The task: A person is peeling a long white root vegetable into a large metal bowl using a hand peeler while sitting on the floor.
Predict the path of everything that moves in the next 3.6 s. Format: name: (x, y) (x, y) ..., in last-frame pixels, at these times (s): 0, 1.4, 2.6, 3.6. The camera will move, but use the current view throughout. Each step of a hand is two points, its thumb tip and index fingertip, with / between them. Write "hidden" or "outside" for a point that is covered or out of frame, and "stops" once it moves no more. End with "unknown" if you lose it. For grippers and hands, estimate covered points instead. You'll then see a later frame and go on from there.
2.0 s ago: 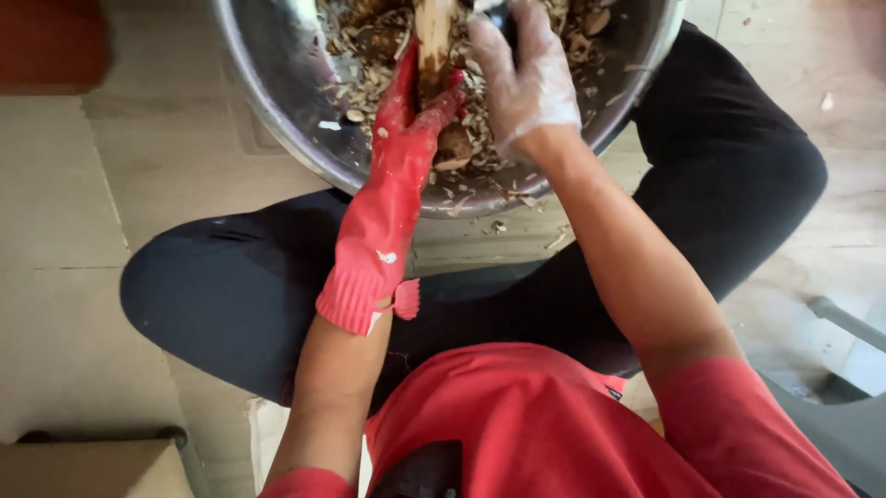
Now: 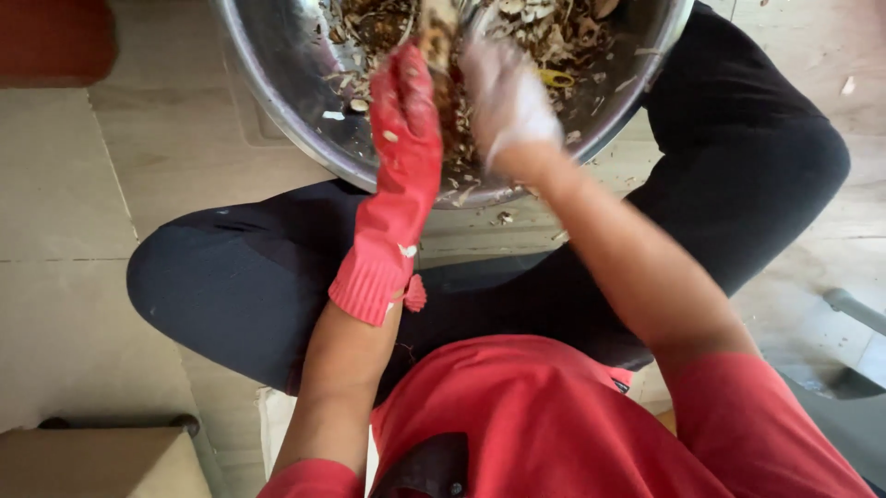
left hand: (407, 69)/(417, 53) (457, 122)/(420, 2) (418, 92)/(413, 27) (443, 92)/(414, 5)
right hand: (471, 62)/(475, 68) (467, 56)/(486, 33) (465, 57)/(476, 59) (470, 53)/(473, 74)

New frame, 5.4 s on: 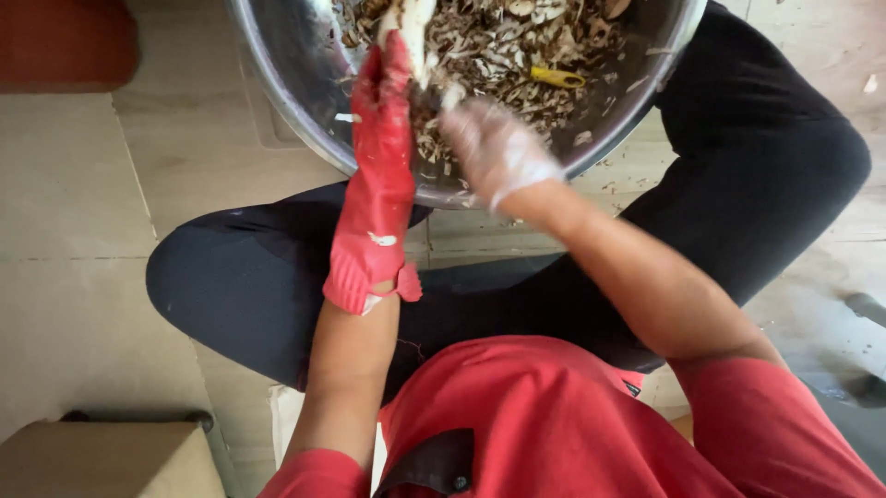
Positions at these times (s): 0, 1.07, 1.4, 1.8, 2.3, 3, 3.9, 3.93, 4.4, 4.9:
long white root vegetable: (413, 30) (454, 50) (462, 57) (446, 50) (422, 40) (471, 53) (434, 31) (433, 40) (443, 38) (443, 37)
black hand peeler: (440, 100) hidden hidden (476, 31) (454, 77) hidden (468, 51) (479, 30) outside hidden
left hand: (394, 74)/(397, 41) (465, 124)/(449, 49) (469, 133)/(459, 46) (453, 111)/(429, 21) (429, 89)/(398, 6) (463, 107)/(462, 64) (444, 97)/(409, 33) (447, 100)/(413, 36) (439, 97)/(420, 30) (445, 110)/(435, 54)
right hand: (448, 107)/(468, 94) (493, 67)/(514, 13) (509, 15)/(516, 0) (506, 95)/(482, 85) (452, 101)/(467, 119) (535, 35)/(529, 4) (466, 85)/(479, 88) (473, 64)/(484, 57) (487, 31)/(493, 10) outside

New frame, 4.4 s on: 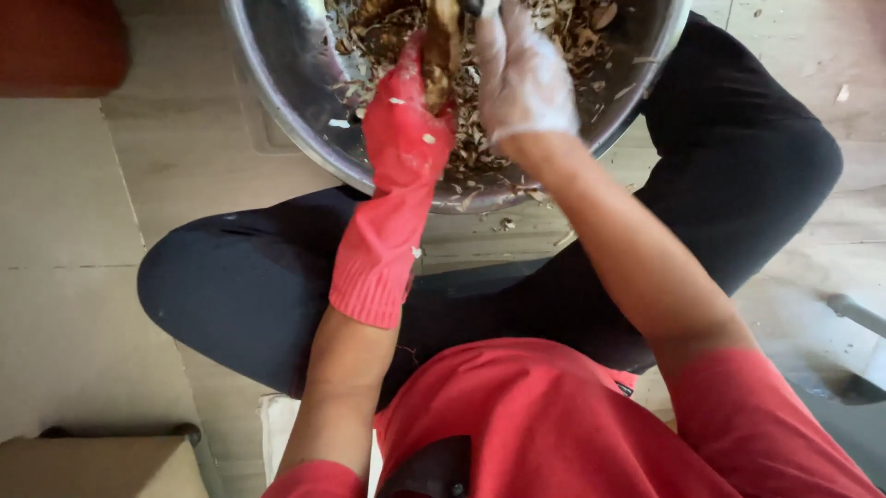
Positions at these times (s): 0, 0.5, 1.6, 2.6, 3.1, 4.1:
long white root vegetable: (440, 44) (440, 43) (505, 76) (441, 51) (425, 51) (398, 53)
black hand peeler: (479, 7) hidden (576, 9) (460, 49) (465, 60) (445, 89)
left hand: (436, 103)/(418, 36) (442, 115)/(432, 60) (492, 166)/(495, 133) (457, 125)/(427, 25) (437, 84)/(412, 38) (371, 65)/(398, 47)
right hand: (485, 38)/(491, 18) outside (546, 3)/outside (487, 68)/(490, 66) (472, 83)/(481, 97) (446, 118)/(468, 107)

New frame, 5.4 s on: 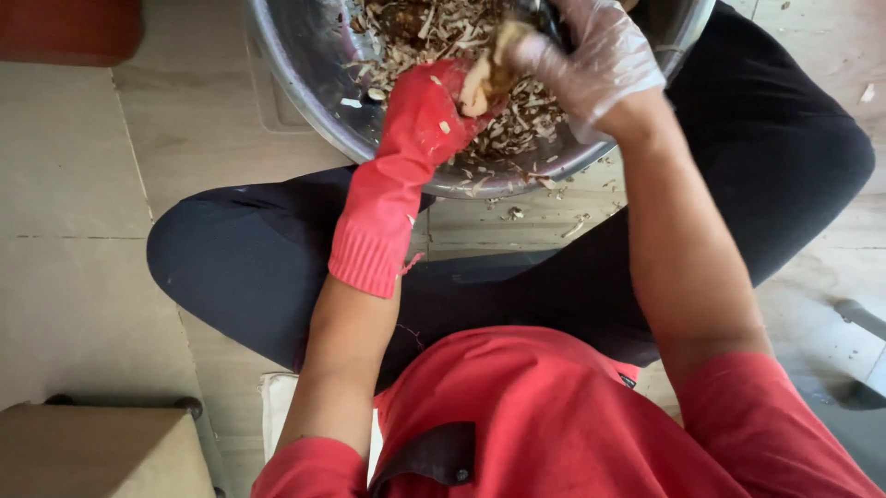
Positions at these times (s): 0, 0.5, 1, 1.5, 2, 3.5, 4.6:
long white root vegetable: (491, 69) (472, 76) (461, 67) (447, 45) (459, 59) (451, 56) (453, 49)
black hand peeler: (545, 19) (490, 39) (494, 37) (467, 91) (488, 27) (500, 34) (491, 31)
left hand: (481, 98)/(474, 68) (485, 111)/(468, 100) (473, 104)/(458, 89) (454, 104)/(433, 86) (455, 110)/(439, 88) (450, 94)/(438, 79) (454, 105)/(434, 47)
right hand: (514, 57)/(524, 6) (499, 66)/(522, 51) (500, 68)/(530, 61) (480, 95)/(498, 110) (487, 67)/(501, 70) (502, 67)/(508, 75) (496, 65)/(500, 69)

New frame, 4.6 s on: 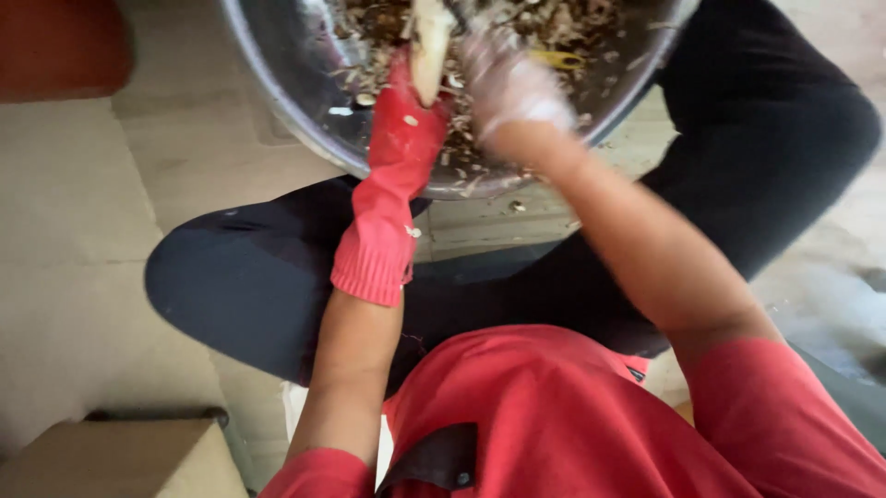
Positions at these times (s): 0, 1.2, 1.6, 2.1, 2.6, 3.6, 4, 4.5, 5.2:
long white root vegetable: (431, 44) (420, 99) (434, 95) (421, 93) (427, 89) (436, 80) (432, 81) (443, 89) (443, 74)
black hand peeler: (465, 22) (454, 52) (461, 35) (440, 68) (467, 13) (466, 14) (465, 15) hidden hidden
left hand: (438, 102)/(412, 45) (427, 97)/(409, 32) (439, 105)/(413, 30) (435, 91)/(401, 21) (434, 83)/(446, 67) (441, 101)/(459, 102) (438, 98)/(454, 90) (459, 111)/(470, 92) (463, 94)/(445, 37)
right hand: (472, 56)/(479, 60) (466, 80)/(479, 79) (471, 81)/(479, 58) (454, 80)/(467, 91) (475, 30)/(495, 35) (494, 27)/(487, 38) (480, 22)/(486, 28) (495, 18)/(489, 44) (509, 74)/(500, 13)

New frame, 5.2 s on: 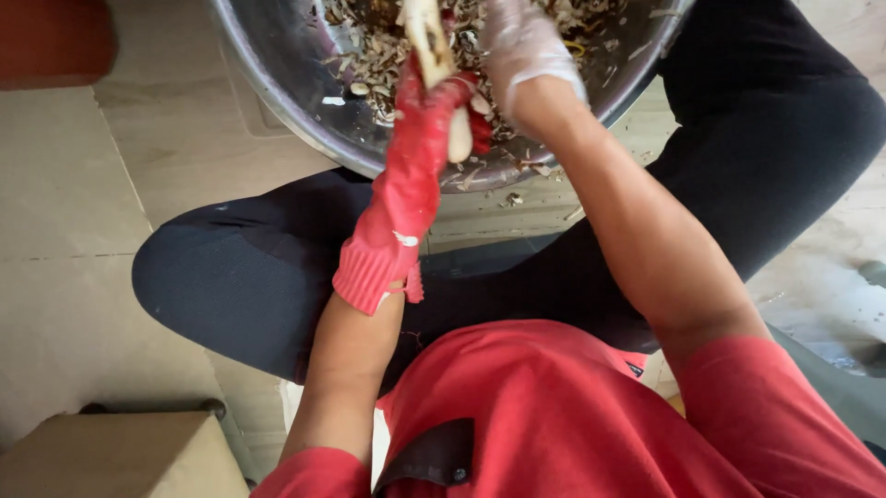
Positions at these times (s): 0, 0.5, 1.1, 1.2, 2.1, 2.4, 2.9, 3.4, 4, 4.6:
long white root vegetable: (438, 66) (426, 55) (422, 47) (429, 49) (420, 43) (422, 51) (371, 51) (392, 70) (406, 66) (418, 74)
black hand peeler: hidden (456, 21) (443, 64) (476, 23) (458, 26) (469, 13) (455, 67) (461, 119) (461, 119) hidden
yellow-handled knife: (562, 51) (562, 51) (562, 51) (562, 51) (562, 51) (562, 51) (562, 51) (540, 44) (522, 37) (475, 67)
left hand: (458, 88)/(439, 27) (453, 99)/(424, 20) (443, 95)/(399, 13) (439, 103)/(408, 11) (426, 99)/(384, 9) (435, 97)/(403, 25) (397, 74)/(369, 18) (358, 40)/(416, 25) (429, 75)/(429, 32) (439, 91)/(437, 63)
right hand: (506, 66)/(496, 3) (473, 42)/(477, 49) (470, 82)/(464, 79) (481, 65)/(472, 55) (467, 73)/(469, 82) (468, 53)/(477, 54) (459, 78)/(481, 108) (536, 54)/(542, 44) (551, 51)/(568, 54) (490, 73)/(524, 67)

